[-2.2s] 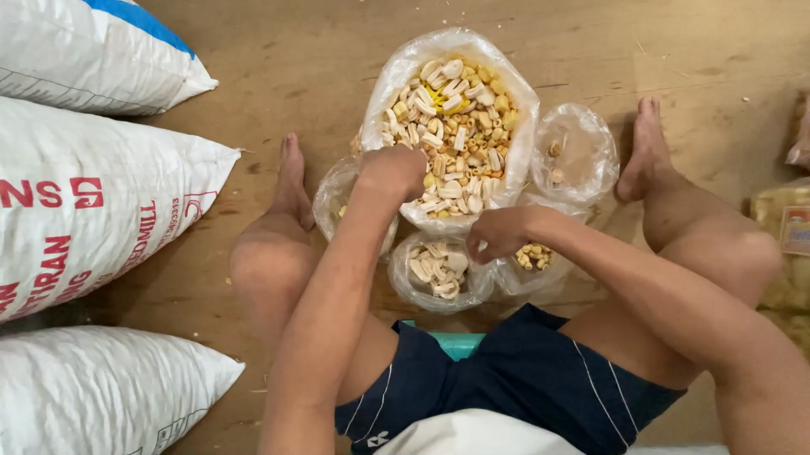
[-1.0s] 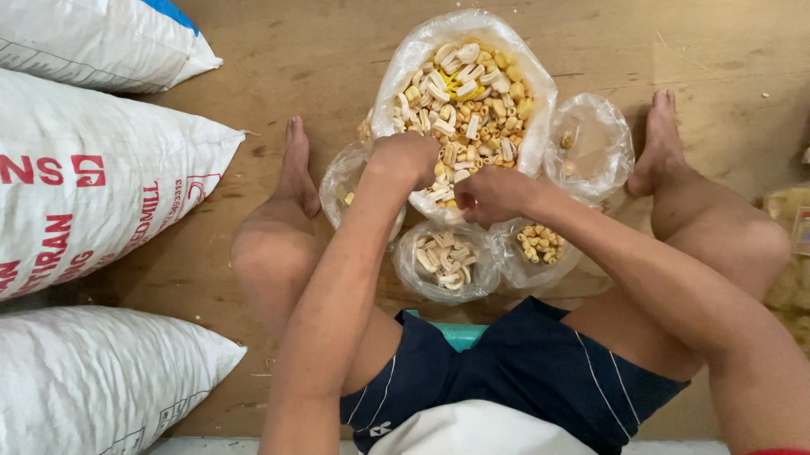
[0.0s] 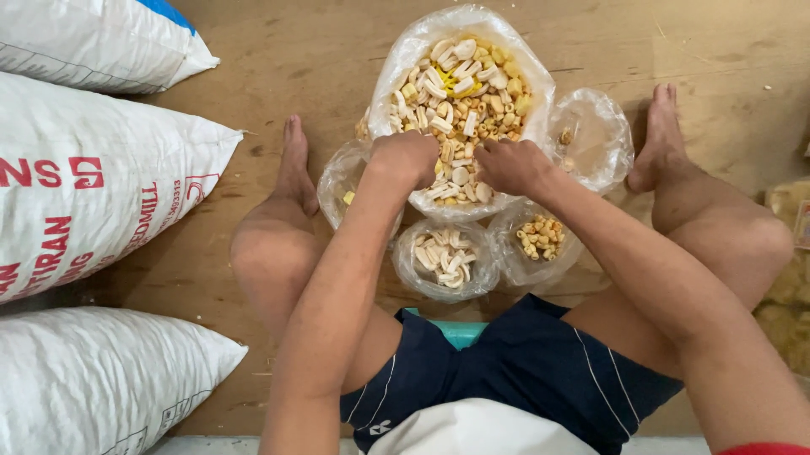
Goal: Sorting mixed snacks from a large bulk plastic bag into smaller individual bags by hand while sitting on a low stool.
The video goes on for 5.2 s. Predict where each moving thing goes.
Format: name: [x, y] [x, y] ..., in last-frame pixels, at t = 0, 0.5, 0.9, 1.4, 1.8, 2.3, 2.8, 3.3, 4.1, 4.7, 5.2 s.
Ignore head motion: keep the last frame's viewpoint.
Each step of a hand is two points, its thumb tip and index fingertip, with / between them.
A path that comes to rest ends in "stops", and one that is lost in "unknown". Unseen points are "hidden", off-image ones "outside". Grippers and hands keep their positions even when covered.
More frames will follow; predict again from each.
left hand: [426, 177]/[423, 167] [448, 158]/[438, 145] [457, 152]/[449, 148] [419, 170]/[421, 159] [423, 173]/[421, 161] stops
right hand: [481, 178]/[483, 161] [462, 151]/[475, 143] [462, 151]/[469, 140] [455, 210]/[452, 211] [472, 197]/[459, 192] [460, 178]/[462, 174] [490, 180]/[476, 177] [475, 185]/[473, 178] [496, 178]/[485, 177] [498, 176]/[493, 182] [483, 175]/[480, 173]

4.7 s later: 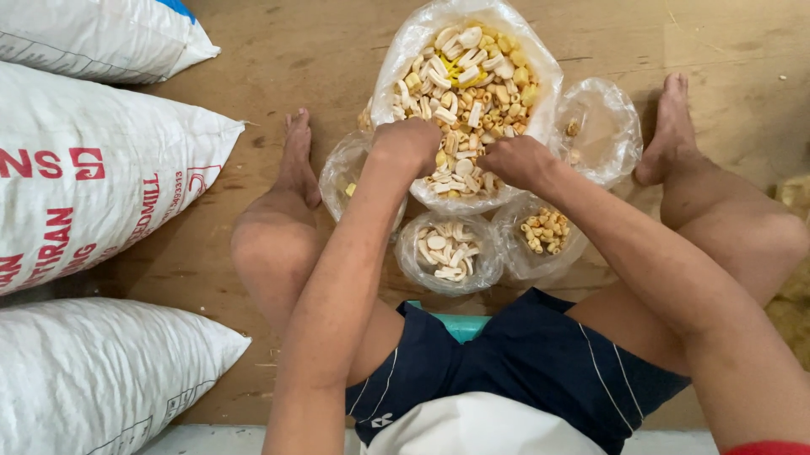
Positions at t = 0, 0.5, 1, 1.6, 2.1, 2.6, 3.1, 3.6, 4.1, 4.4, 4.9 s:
left hand: [424, 166]/[421, 154] [428, 166]/[425, 150] [433, 164]/[433, 151] [433, 164]/[431, 149] [428, 164]/[427, 150] [432, 162]/[430, 149] [433, 162]/[430, 150] [472, 149]/[462, 151] [451, 161]/[444, 145] [449, 166]/[442, 150] [449, 166]/[438, 151]
right hand: [502, 168]/[496, 175] [487, 168]/[483, 165] [468, 229]/[457, 222] [482, 189]/[465, 179] [478, 180]/[476, 169] [500, 171]/[492, 165] [483, 172]/[480, 166] [477, 140]/[475, 134] [529, 206]/[521, 205] [504, 163]/[494, 155] [493, 155]/[492, 155]

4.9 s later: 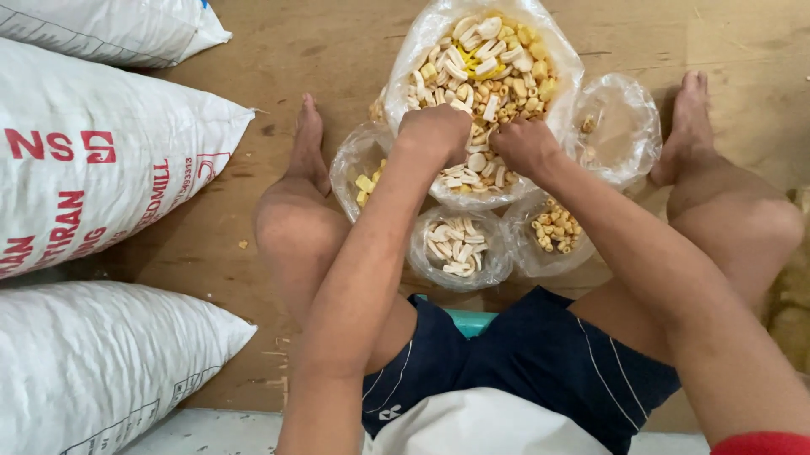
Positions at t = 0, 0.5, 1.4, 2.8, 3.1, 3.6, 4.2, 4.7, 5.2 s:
left hand: [464, 158]/[454, 142] [441, 156]/[433, 142] [452, 155]/[448, 140] [453, 157]/[442, 141] [454, 157]/[443, 141] [476, 133]/[470, 126] [489, 108]/[472, 114] [504, 127]/[490, 138] [463, 133]/[448, 130]
right hand: [507, 148]/[506, 148] [509, 164]/[510, 157] [527, 149]/[519, 145] [517, 151]/[517, 152] [500, 156]/[502, 152] [493, 121]/[490, 124] [499, 103]/[495, 108] [516, 118]/[508, 119] [545, 215]/[545, 211]

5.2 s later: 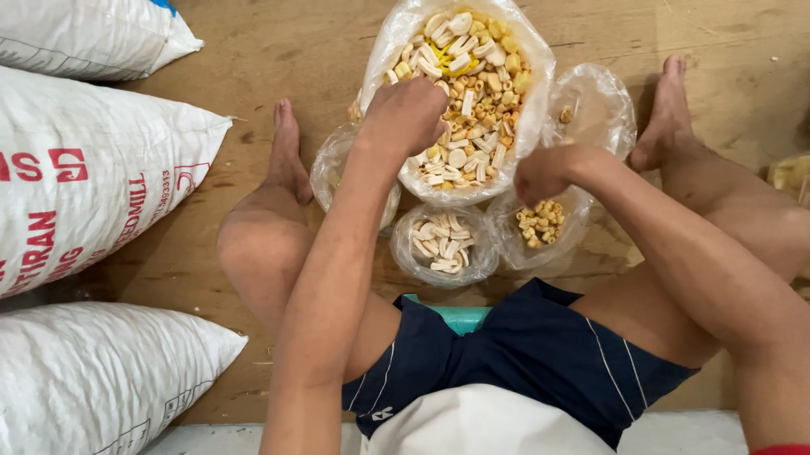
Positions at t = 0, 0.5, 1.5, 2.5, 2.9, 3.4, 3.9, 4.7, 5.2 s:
left hand: [439, 132]/[424, 130] [446, 129]/[439, 127] [444, 139]/[438, 126] [439, 144]/[430, 128] [441, 156]/[438, 143] [391, 163]/[383, 144] [406, 167]/[393, 148] [416, 127]/[419, 124] [422, 132]/[426, 139]
right hand: [526, 208]/[526, 204] [504, 117]/[511, 115] [477, 157]/[467, 148] [474, 152]/[479, 152] [453, 144]/[445, 138] [459, 130]/[455, 121] [474, 150]/[481, 149] [479, 169]/[496, 157] [498, 163]/[493, 163]

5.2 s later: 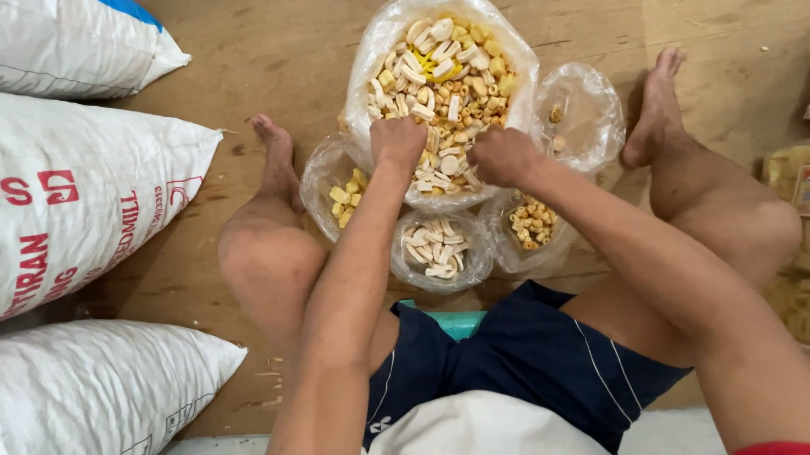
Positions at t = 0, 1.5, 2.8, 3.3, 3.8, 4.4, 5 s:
left hand: [407, 142]/[412, 148] [411, 147]/[414, 150] [411, 172]/[416, 173] [424, 182]/[432, 185] [514, 271]/[510, 233] [534, 259]/[502, 215] [538, 261]/[501, 223]
right hand: [486, 169]/[481, 169] [449, 155]/[446, 153] [457, 154]/[449, 151] [467, 164]/[459, 160] [530, 212]/[522, 202] [556, 241]/[557, 232] [561, 242]/[560, 240]

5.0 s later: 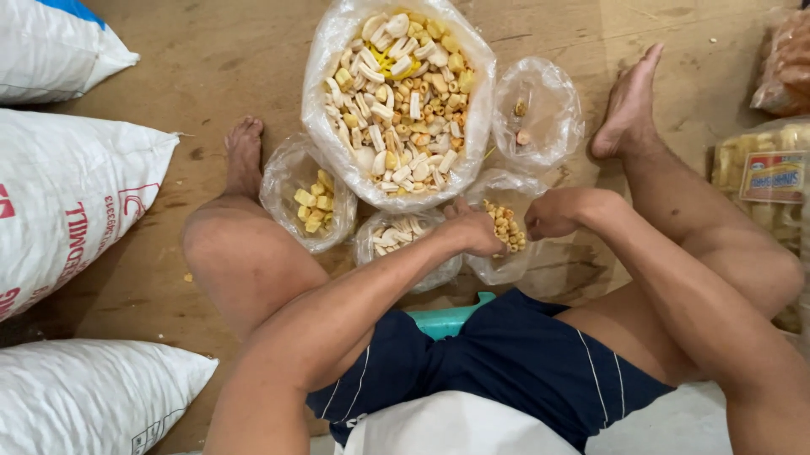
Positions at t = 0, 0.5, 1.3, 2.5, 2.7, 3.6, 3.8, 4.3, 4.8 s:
left hand: [508, 255]/[471, 219] [443, 198]/[443, 158] [384, 193]/[385, 172] [380, 185]/[367, 158] [383, 184]/[371, 157] [388, 178]/[377, 152] [378, 176]/[367, 154] [380, 179]/[370, 158] [386, 174]/[381, 153]
right hand: [530, 235]/[529, 233] [492, 183]/[479, 175] [447, 118]/[450, 114] [448, 143]/[442, 131] [464, 181]/[461, 170] [428, 189]/[431, 184] [431, 189]/[434, 183] [431, 188]/[434, 180] [466, 142]/[462, 140]

